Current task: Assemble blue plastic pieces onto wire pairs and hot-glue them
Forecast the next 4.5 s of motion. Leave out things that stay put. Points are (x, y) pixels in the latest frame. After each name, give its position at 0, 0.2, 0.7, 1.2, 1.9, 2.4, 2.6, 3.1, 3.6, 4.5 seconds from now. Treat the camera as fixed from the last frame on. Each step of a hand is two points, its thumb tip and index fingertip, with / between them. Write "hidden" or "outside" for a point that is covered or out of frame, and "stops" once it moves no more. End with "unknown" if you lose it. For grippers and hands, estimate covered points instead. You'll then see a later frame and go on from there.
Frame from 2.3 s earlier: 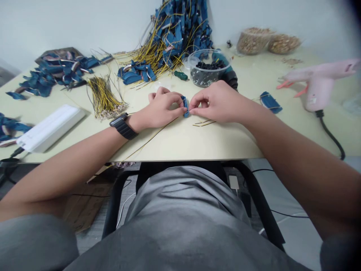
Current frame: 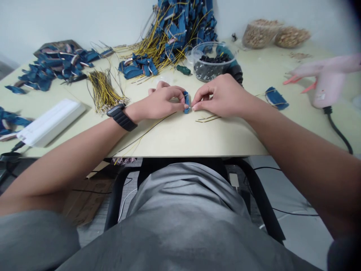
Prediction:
right hand: (195, 106)/(191, 112) (194, 106)/(190, 109) (184, 107)/(181, 108) (182, 111)/(177, 110) (184, 111)/(186, 110) (184, 110)/(186, 108) (182, 104)/(190, 102) (182, 112)/(190, 105) (187, 99)/(193, 100) (189, 99)/(191, 101)

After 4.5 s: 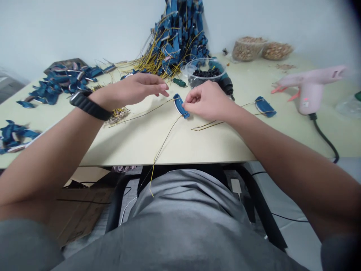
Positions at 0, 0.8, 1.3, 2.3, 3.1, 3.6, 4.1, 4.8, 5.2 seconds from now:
blue plastic piece with yellow and black wires: (180, 106) (186, 107) (188, 113) (187, 115) (188, 113) (197, 102) (199, 103) (181, 105) (178, 106)
left hand: (180, 89)/(168, 96) (186, 115)/(179, 102) (194, 127)/(187, 111) (192, 130)/(190, 108) (193, 127)/(189, 107) (191, 79)/(179, 80) unknown
right hand: (185, 109)/(187, 111) (189, 110)/(192, 110) (190, 107)/(194, 110) (194, 107)/(192, 107) (192, 107)/(196, 109) (198, 104)/(201, 107) (199, 102)/(203, 106) (180, 105)/(181, 109) (173, 106)/(179, 107)

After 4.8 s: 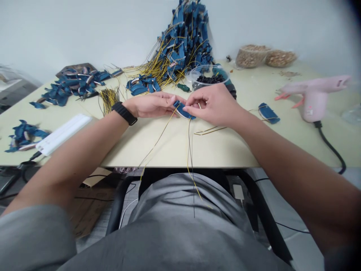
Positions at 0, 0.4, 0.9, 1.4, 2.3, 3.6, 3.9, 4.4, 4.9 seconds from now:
blue plastic piece with yellow and black wires: (184, 110) (182, 110) (181, 110) (180, 110) (176, 107) (174, 99) stops
pink hot glue gun: (315, 93) (315, 93) (315, 93) (315, 93) hidden (223, 85) stops
left hand: (188, 106)/(188, 112) (175, 100)/(184, 113) (172, 101)/(188, 109) (172, 103)/(186, 110) (167, 97)/(182, 108) (168, 90)/(176, 101) (168, 92)/(177, 102) (170, 87)/(178, 103) (170, 86)/(179, 102)
right hand: (184, 110)/(185, 113) (177, 110)/(183, 111) (222, 84)/(225, 91) (332, 132)/(349, 125) unknown

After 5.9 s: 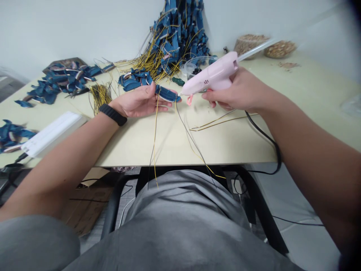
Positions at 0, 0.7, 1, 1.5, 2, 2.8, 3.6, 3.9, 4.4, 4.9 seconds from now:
blue plastic piece with yellow and black wires: (168, 94) (169, 95) (169, 95) (170, 96) (169, 95) (169, 95) (171, 98) stops
pink hot glue gun: (217, 74) (217, 73) (217, 74) (216, 74) (216, 75) (217, 73) (214, 76) (212, 78) (211, 77) (280, 50)
left hand: (161, 80)/(175, 97) (164, 83)/(173, 98) (166, 89)/(172, 98) (166, 86)/(171, 99) (165, 86)/(171, 100) (165, 85)/(172, 100) (168, 85)/(170, 101) unknown
right hand: (205, 99)/(210, 97) (206, 100)/(211, 97) (204, 100)/(211, 99) (204, 101)/(212, 99) (202, 99)/(207, 98) (193, 102)/(205, 97) (193, 106)/(207, 101) (190, 108)/(204, 101) (190, 107)/(200, 100) (251, 76)/(251, 72)

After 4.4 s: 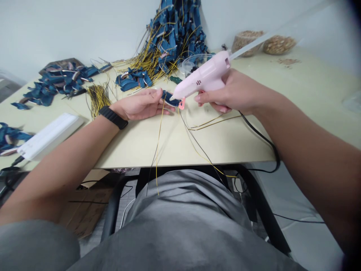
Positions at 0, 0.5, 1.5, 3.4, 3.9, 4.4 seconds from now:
blue plastic piece with yellow and black wires: (170, 99) (171, 99) (171, 98) (155, 73) (107, 27) (119, 45)
blue plastic piece with yellow and black wires: hidden (267, 104) (267, 104) (256, 102) hidden hidden
pink hot glue gun: (209, 75) (279, 46) (321, 76) stops
left hand: (168, 88)/(173, 102) (165, 90)/(176, 101) (162, 87)/(176, 101) (144, 57)/(163, 73) outside/(129, 21) (73, 12)/(139, 43)
right hand: (188, 106)/(198, 99) (250, 74)/(250, 69) (277, 119)/(293, 117) (265, 98)/(264, 106) unknown

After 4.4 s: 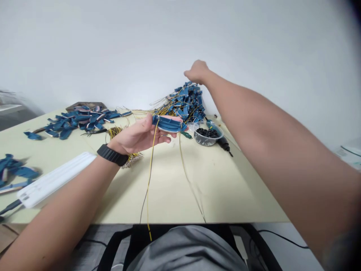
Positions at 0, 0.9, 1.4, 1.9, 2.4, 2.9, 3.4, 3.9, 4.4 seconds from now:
blue plastic piece with yellow and black wires: (169, 124) (180, 135) (194, 136) (192, 137) (192, 136) (199, 132) (201, 132) (224, 167) (233, 170)
left hand: (154, 112)/(178, 122) (168, 119)/(180, 135) (162, 110)/(181, 126) (192, 157)/(183, 165) (191, 189)/(174, 203) (202, 149)/(185, 136) (211, 145)/(199, 134) (231, 185)/(219, 162) (242, 190)/(228, 165)

